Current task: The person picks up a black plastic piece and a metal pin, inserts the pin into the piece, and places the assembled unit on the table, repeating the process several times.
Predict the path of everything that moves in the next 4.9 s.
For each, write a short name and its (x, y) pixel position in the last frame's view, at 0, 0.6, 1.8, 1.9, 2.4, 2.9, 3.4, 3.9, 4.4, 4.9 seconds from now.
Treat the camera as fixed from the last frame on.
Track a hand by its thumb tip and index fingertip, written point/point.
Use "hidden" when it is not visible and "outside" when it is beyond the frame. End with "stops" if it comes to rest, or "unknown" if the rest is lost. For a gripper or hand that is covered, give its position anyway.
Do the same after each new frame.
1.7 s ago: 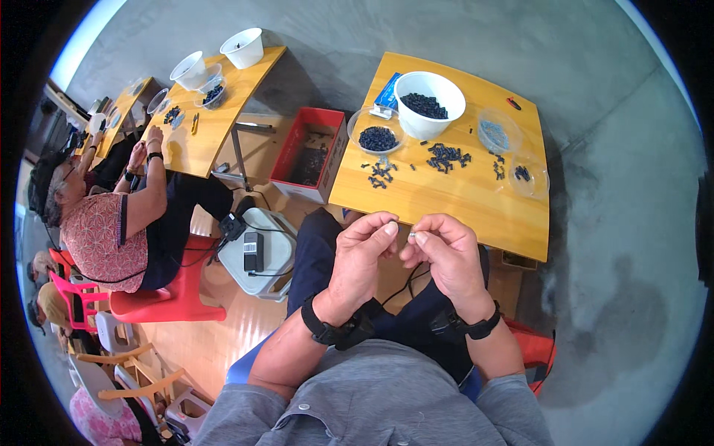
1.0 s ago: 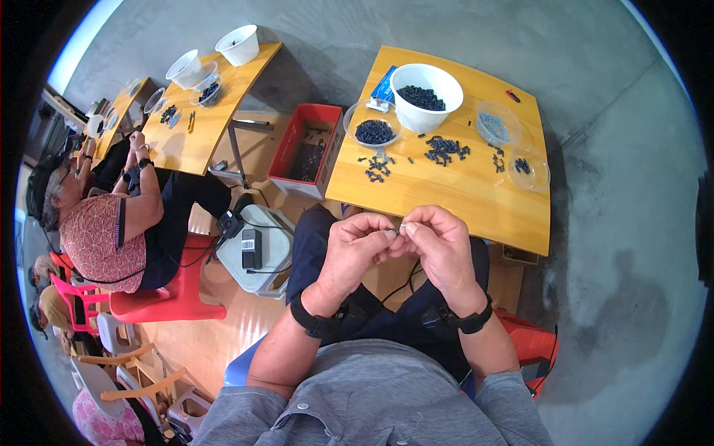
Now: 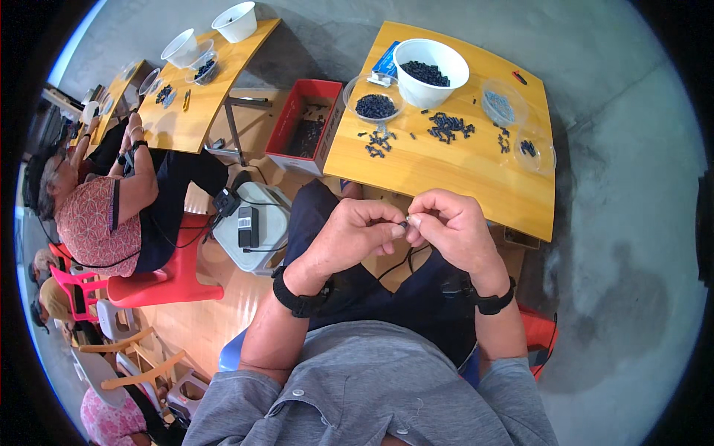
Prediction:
small black plastic piece: (403, 224) (408, 223) (412, 215) (412, 215) (407, 218) (411, 215) (398, 213) (399, 212) (407, 205) (414, 202)
small black plastic sleeve: (413, 136) (413, 136) (413, 136) (413, 136) (413, 136) (413, 136) (395, 135) (404, 144) (417, 158) (435, 179)
left hand: (401, 228)/(407, 228) (406, 228)/(410, 226) (413, 219)/(415, 222) (412, 220)/(414, 223) (406, 222)/(412, 223) (408, 219)/(411, 218) (397, 217)/(399, 219) (399, 216)/(401, 218) (405, 208)/(408, 208) (411, 207)/(416, 202)
right hand: (417, 217)/(412, 220) (422, 222)/(418, 221) (421, 217)/(423, 213) (423, 217)/(425, 213) (419, 221)/(417, 215) (414, 161)/(414, 164) (399, 140)/(400, 135) (417, 136)/(419, 138) (441, 158)/(439, 159) (441, 182)/(437, 175)

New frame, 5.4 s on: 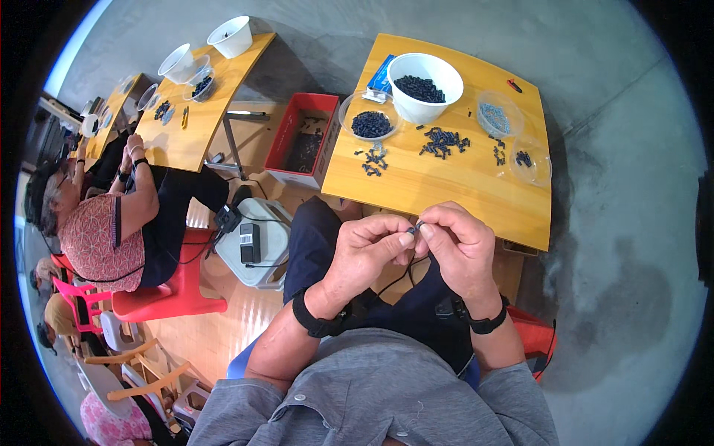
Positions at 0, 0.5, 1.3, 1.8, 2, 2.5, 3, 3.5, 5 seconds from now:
small black plastic piece: (411, 231) (413, 235) (415, 235) (421, 225) (427, 231) (432, 246) hidden hidden hidden
small black plastic sleeve: (418, 225) (416, 233) (417, 232) (422, 222) (428, 229) (436, 245) hidden hidden hidden
left hand: (409, 236)/(415, 234) (411, 239)/(417, 241) (415, 240)/(421, 241) (415, 234)/(420, 233) (424, 239)/(429, 235) (429, 250)/(435, 249) (434, 255)/(448, 249) (433, 254)/(446, 241) (409, 195)/(409, 200)
right hand: (428, 228)/(423, 221) (425, 233)/(424, 226) (423, 236)/(423, 229) (447, 209)/(427, 240) (443, 207)/(420, 247) (442, 224)/(429, 269) (438, 230)/(437, 269) (439, 231)/(430, 259) (524, 153)/(524, 158)

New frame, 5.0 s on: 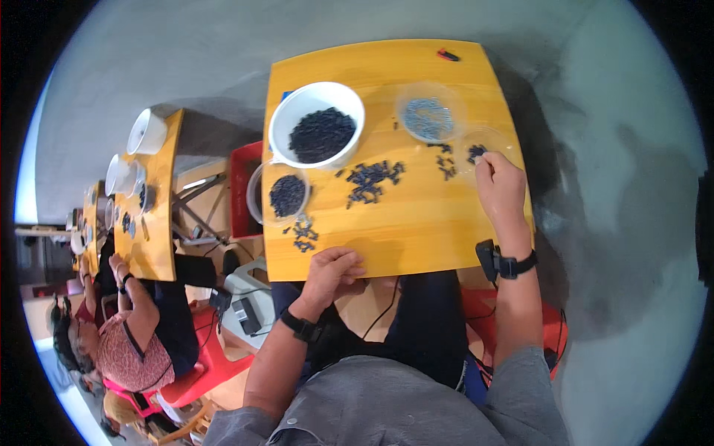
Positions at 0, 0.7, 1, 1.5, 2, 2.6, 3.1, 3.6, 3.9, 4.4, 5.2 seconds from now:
small black plastic piece: hidden hidden hidden (329, 194) (340, 219) (356, 252) (357, 238) stops
left hand: (354, 253)/(358, 253) (366, 256)/(370, 260) (367, 257)/(370, 262) (364, 258)/(369, 258) (351, 257)/(351, 240) (355, 258)/(356, 254) (356, 242)/(356, 242) stops
right hand: (476, 159)/(480, 163) (322, 193)/(327, 182) (317, 194)/(319, 182) (332, 199)/(331, 189) (359, 248)/(354, 251) (369, 243)/(368, 250) (443, 121)/(438, 115) (436, 122)/(431, 116) (433, 123)/(430, 118) (440, 121)/(434, 122) (428, 167)/(432, 165)

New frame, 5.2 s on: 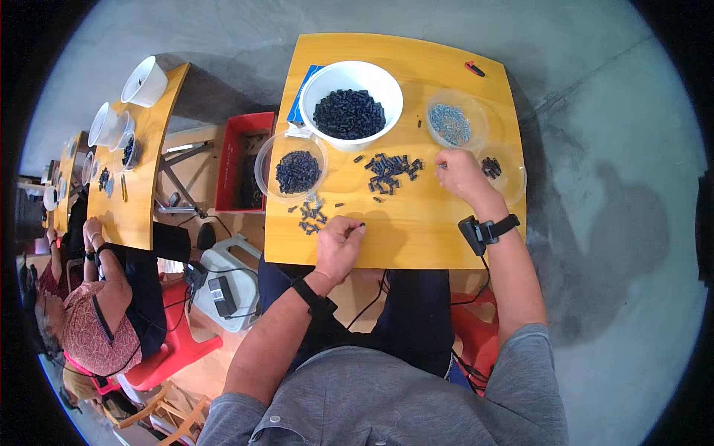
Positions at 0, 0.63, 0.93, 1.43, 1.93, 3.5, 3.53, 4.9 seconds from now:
small black plastic piece: (363, 224) (361, 224) (369, 240) (348, 256) (357, 260) (365, 250) (362, 252) (373, 287)
tiny metal pin: hidden hidden hidden hidden hidden (372, 254) (370, 255) (375, 297)
left hand: (361, 231)/(357, 229) (359, 230)/(356, 229) (365, 242)/(362, 239) (347, 260)/(347, 257) (354, 265)/(355, 261) (361, 256)/(364, 250) (358, 258)/(362, 252) (368, 294)/(375, 291)
right hand: (440, 169)/(444, 168) (442, 193)/(440, 187) (425, 203)/(425, 198) (347, 206)/(346, 203) (376, 211)/(377, 209) (385, 251)/(377, 251) (382, 253)/(374, 253) (387, 298)/(382, 296)

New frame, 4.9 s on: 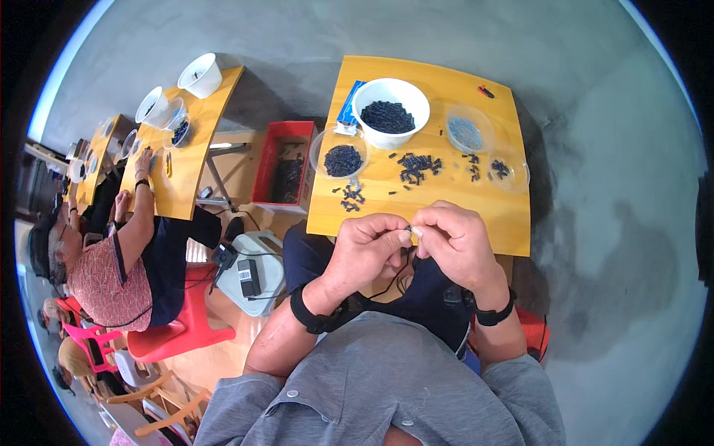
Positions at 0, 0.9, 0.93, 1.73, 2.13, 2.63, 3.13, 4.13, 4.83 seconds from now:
small black plastic piece: (408, 229) (403, 238) (403, 238) (396, 258) (384, 249) (385, 229) (384, 226) (395, 227) (394, 230)
small black plastic sleeve: (393, 193) (393, 193) (393, 193) (393, 193) (393, 193) hidden hidden (408, 215) (399, 225)
left hand: (405, 234)/(409, 233) (399, 242)/(405, 242) (399, 242)/(405, 243) (393, 260)/(397, 264) (383, 254)/(387, 258) (380, 233)/(385, 234) (381, 233)/(384, 232) (391, 233)/(396, 227) (392, 234)/(398, 231)
right hand: (421, 229)/(417, 228) (413, 244)/(411, 237) (413, 244)/(411, 238) (407, 255)/(403, 254) (398, 195)/(398, 193) (397, 199)/(397, 196) (394, 195)/(395, 193) (416, 217)/(410, 211) (408, 224)/(402, 220)

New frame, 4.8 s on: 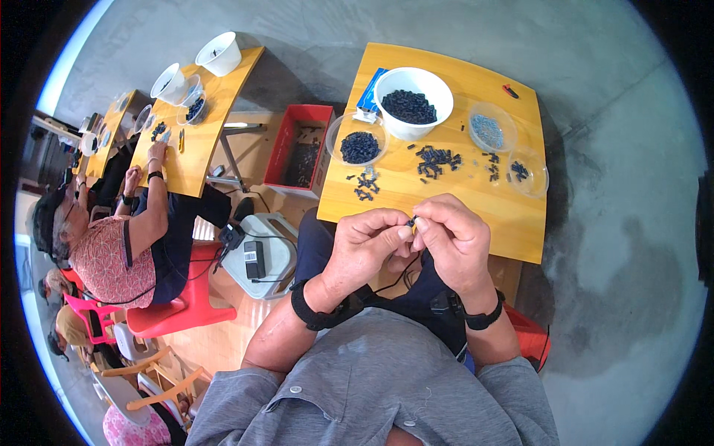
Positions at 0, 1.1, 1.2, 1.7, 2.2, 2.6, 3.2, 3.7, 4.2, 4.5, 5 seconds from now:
small black plastic piece: (408, 224) (417, 234) (421, 229) (428, 225) (433, 249) hidden hidden hidden hidden hidden hidden
small black plastic sleeve: (414, 220) (418, 234) (422, 229) (429, 223) (432, 250) hidden hidden hidden hidden hidden hidden
left hand: (406, 228)/(412, 226) (416, 240)/(423, 240) (418, 233)/(425, 236) (423, 234)/(429, 228) (429, 252)/(439, 251) (426, 266)/(439, 263) (420, 242)/(426, 222) (398, 237)/(400, 234) (390, 241)/(391, 240) (391, 230)/(393, 228) (415, 199)/(419, 194)
right hand: (423, 220)/(418, 215) (426, 234)/(421, 228) (429, 231)/(423, 224) (452, 206)/(428, 239) (444, 224)/(427, 270) (420, 241)/(400, 265) (501, 187)/(499, 203) (464, 173)/(468, 177) (426, 175)/(431, 178) (427, 173)/(431, 174) (415, 201)/(422, 200)

